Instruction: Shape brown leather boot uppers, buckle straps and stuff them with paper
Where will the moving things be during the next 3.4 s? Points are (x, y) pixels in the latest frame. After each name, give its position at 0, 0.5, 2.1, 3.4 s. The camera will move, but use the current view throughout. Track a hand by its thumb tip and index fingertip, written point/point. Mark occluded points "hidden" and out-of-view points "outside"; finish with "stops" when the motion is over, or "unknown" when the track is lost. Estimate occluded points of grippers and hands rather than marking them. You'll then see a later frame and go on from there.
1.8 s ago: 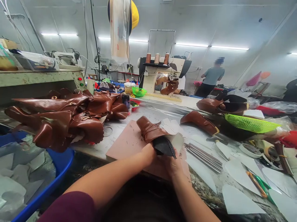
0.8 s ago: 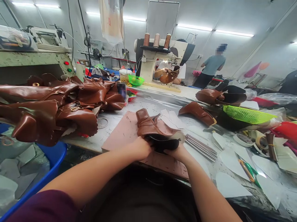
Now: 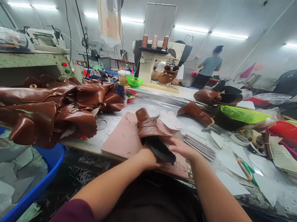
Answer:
brown leather boot upper with black lining: (153, 133) (149, 132) (147, 127) (165, 132)
left hand: (164, 168)/(165, 151) (146, 176)/(151, 154) (165, 166)/(168, 158) (174, 170)/(168, 148)
right hand: (163, 148)/(157, 136) (166, 148)/(169, 153) (152, 140)/(146, 140) (169, 139)/(165, 132)

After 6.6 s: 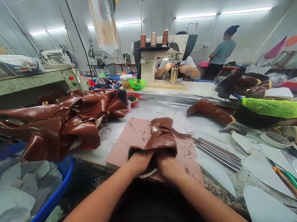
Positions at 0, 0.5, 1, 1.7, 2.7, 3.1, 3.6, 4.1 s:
brown leather boot upper with black lining: (159, 141) (161, 142) (160, 143) (160, 141) (160, 143) (159, 143) (161, 144) (163, 149)
left hand: (150, 156)/(157, 151) (146, 168)/(147, 154) (146, 178)/(146, 167) (141, 166)/(143, 168) (142, 169)/(148, 159) (140, 171)/(149, 156) (142, 175)/(149, 160) (145, 182)/(154, 174)
right hand: (159, 160)/(153, 157) (155, 161)/(148, 151) (157, 174)/(148, 160) (149, 169)/(149, 166) unknown

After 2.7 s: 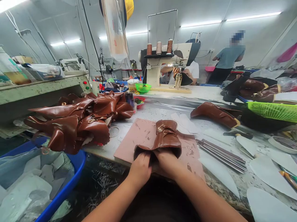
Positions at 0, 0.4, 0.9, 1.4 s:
brown leather boot upper with black lining: (163, 141) (163, 141) (164, 142) (166, 146)
left hand: (146, 164)/(152, 155) (144, 165)/(153, 153) (146, 170)/(152, 156) (148, 175)/(157, 169)

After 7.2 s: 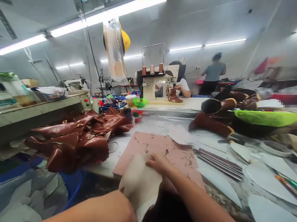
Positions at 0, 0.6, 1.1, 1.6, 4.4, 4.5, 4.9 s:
brown leather boot upper with cream lining: (141, 185) (147, 182) (145, 190) (145, 193) (148, 151) (149, 153) (151, 164)
white paper insert: (220, 183) (212, 170) (147, 159) (147, 161) hidden hidden hidden
left hand: outside (152, 172)/(155, 167) (146, 173)/(150, 160) (142, 164)/(146, 164) unknown
right hand: (147, 161)/(150, 163) (224, 185)/(224, 177) (155, 168)/(151, 163) (162, 173)/(158, 167) (183, 151)/(183, 147) (184, 146)/(182, 143) (160, 153)/(159, 154)

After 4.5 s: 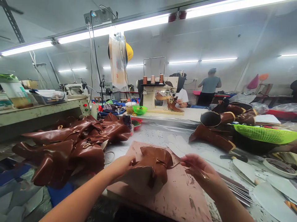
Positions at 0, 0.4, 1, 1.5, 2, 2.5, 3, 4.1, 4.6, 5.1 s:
brown leather boot upper with cream lining: (149, 168) (152, 183) (160, 186) (165, 184) (159, 190) (161, 195) (162, 195) (161, 188) (164, 190) (164, 190)
left hand: (133, 164)/(136, 163) (148, 183)/(150, 171) (171, 188)/(171, 168) (168, 184)/(173, 168) (160, 180)/(166, 177) (160, 187)/(163, 184) (163, 192)/(162, 185) (167, 202)/(170, 198) (162, 203)/(170, 205) (165, 201)/(168, 198)
right hand: (188, 163)/(186, 158) (163, 170)/(161, 171) (171, 179)/(169, 181) (176, 180)/(169, 175) (183, 174)/(190, 165) (188, 179)/(185, 171) (172, 175)/(166, 176) (168, 185)/(161, 182) (179, 181)/(176, 178) (179, 187)/(170, 188)

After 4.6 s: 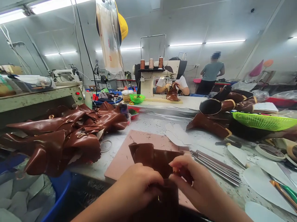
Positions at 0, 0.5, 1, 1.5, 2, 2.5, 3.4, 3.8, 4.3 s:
brown leather boot upper with cream lining: (159, 179) (158, 180) (157, 183) (158, 183) (159, 184) (161, 185) (159, 184) (158, 184) (156, 183)
left hand: (157, 191)/(165, 192) (160, 189)/(163, 187) (157, 187)/(162, 181) (158, 197)/(164, 194) (157, 199)/(158, 192) (162, 210)/(158, 200) (161, 199)/(163, 211) (163, 217)/outside (166, 216)/outside
right hand: (175, 171)/(171, 168) (175, 177)/(165, 178) (168, 185)/(162, 186) (169, 193)/(170, 191) (172, 196)/(169, 203) (173, 191)/(168, 191) (179, 200)/(171, 190) (176, 202)/(165, 188) (169, 194)/(165, 188)

